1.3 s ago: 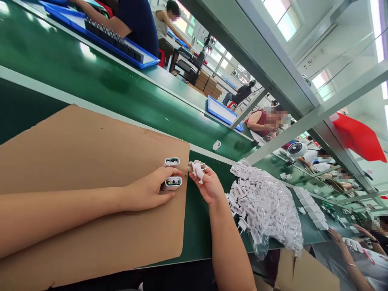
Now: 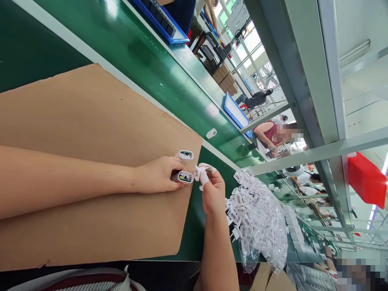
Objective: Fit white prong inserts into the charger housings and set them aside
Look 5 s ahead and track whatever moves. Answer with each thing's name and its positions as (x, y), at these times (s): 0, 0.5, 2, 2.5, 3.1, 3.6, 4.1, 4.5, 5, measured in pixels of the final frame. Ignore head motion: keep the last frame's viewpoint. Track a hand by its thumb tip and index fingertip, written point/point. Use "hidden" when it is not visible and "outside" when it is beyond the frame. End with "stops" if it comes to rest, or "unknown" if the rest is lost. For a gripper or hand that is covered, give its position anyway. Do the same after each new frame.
white charger housing: (211, 133) (211, 133) (211, 133) (201, 154) (187, 187) (177, 192) (161, 193) (158, 196) (178, 235)
white prong insert: (199, 173) (185, 175) hidden hidden hidden hidden hidden hidden hidden
white prong insert: hidden hidden (258, 221) (247, 220) outside hidden hidden (139, 221) hidden
right hand: (198, 170)/(197, 167) (194, 180)/(185, 170) (208, 201)/(208, 191) (205, 187)/(208, 181) (220, 191)/(219, 184) (188, 189)/(196, 176) (187, 192)/(179, 190) (187, 190)/(179, 190) (211, 161)/(218, 151)

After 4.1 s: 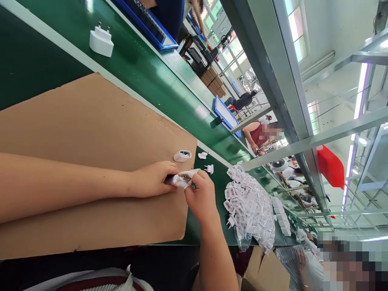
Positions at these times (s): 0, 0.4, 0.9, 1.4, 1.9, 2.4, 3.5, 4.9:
white charger housing: (183, 156) (183, 156) (183, 156) (183, 156) (185, 158) (183, 170) (176, 170) (179, 168)
white charger housing: (174, 180) (173, 184) (199, 194) (173, 102) outside stops
white prong insert: (181, 179) (180, 187) (206, 185) (176, 97) outside stops
white prong insert: (202, 155) (202, 155) (202, 155) (200, 157) (209, 161) (205, 167) hidden (185, 168)
left hand: (178, 187)/(170, 186) (178, 187)/(169, 185) (166, 188)/(166, 182) (174, 112)/(167, 106) (158, 155)/(197, 154) (181, 174)/(176, 170) (179, 182)/(172, 172) (182, 175)/(168, 174)
right hand: (188, 186)/(180, 185) (187, 185)/(180, 185) (206, 158)/(212, 150) (199, 161)/(199, 160) (207, 158)/(209, 156) (203, 166)/(202, 159) unknown

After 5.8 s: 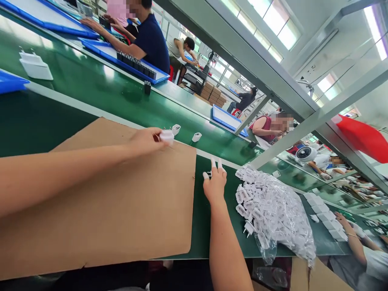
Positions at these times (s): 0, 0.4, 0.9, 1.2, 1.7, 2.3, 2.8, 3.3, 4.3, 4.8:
white charger housing: (167, 137) (148, 115) (136, 112) (136, 112) (136, 112) (136, 112) (136, 112) (136, 112) hidden hidden
white charger housing: (176, 129) (176, 129) (174, 127) (184, 176) (172, 176) (164, 177) (164, 178) (163, 176) (156, 109) (142, 106)
white charger housing: (196, 137) (196, 137) (196, 137) (196, 137) (196, 137) (196, 137) (196, 137) (196, 137) (196, 137) (190, 155)
white prong insert: (168, 133) (149, 111) (137, 105) (137, 105) (137, 105) (137, 105) (137, 105) hidden hidden hidden
white prong insert: (213, 171) (210, 172) (206, 172) (199, 170) (184, 170) (174, 176) (173, 178) (168, 174) (157, 107) (143, 102)
left hand: (171, 144)/(165, 142) (157, 120)/(147, 118) (173, 133)/(167, 132) (180, 182)/(176, 178) (181, 186)/(179, 183) (180, 187)/(175, 187) (180, 188)/(174, 187) (180, 188)/(176, 187) (167, 117)/(161, 121) unknown
right hand: (204, 174)/(205, 163) (208, 171)/(209, 168) (202, 171)/(201, 167) (195, 169)/(197, 165) (185, 176)/(189, 169) (186, 181)/(177, 174) (186, 183)/(175, 181) (184, 182)/(172, 178) (241, 181)/(249, 187) (219, 181)/(226, 175)

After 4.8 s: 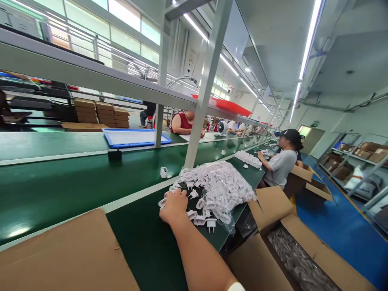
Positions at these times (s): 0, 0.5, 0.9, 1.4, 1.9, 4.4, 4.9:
white charger housing: (30, 253) (50, 280) outside outside outside hidden hidden
white prong insert: hidden (142, 212) (110, 243) (93, 263) (98, 261) hidden hidden
right hand: (163, 211)/(167, 197) (135, 222)/(139, 211) (88, 258)/(107, 234) (68, 280)/(84, 258) (67, 283)/(90, 254) (141, 218)/(139, 211) (123, 235)/(121, 231)

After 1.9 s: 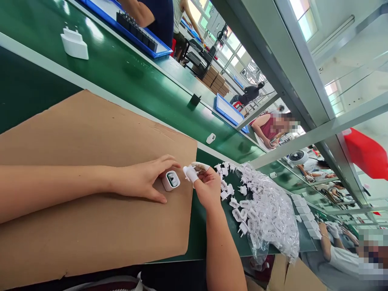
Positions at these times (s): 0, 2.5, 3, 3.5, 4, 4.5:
white charger housing: (171, 180) hidden hidden hidden (95, 65) (95, 65)
white charger housing: (210, 138) hidden hidden (170, 170) (178, 175) (173, 175)
white prong insert: (189, 172) hidden hidden hidden (94, 53) (94, 53)
white prong insert: hidden hidden (183, 155) (181, 170) (192, 171) (183, 175)
right hand: (183, 170)/(190, 164) (209, 170)/(210, 164) (199, 170)/(198, 166) (191, 180)/(189, 172) (185, 168)/(189, 164) (186, 178)/(176, 168)

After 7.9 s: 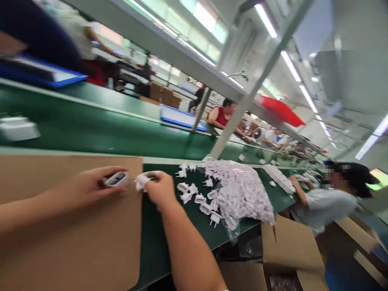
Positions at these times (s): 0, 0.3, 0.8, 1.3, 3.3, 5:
white charger housing: hidden (82, 201) (79, 203) (65, 212) (97, 207) hidden
white prong insert: (142, 183) (122, 190) (118, 195) (115, 202) (110, 201) hidden
right hand: (130, 177)/(135, 180) (112, 193)/(124, 182) (104, 194)/(119, 187) (128, 203)/(110, 200) (116, 206)/(113, 198) (160, 191)/(167, 182)

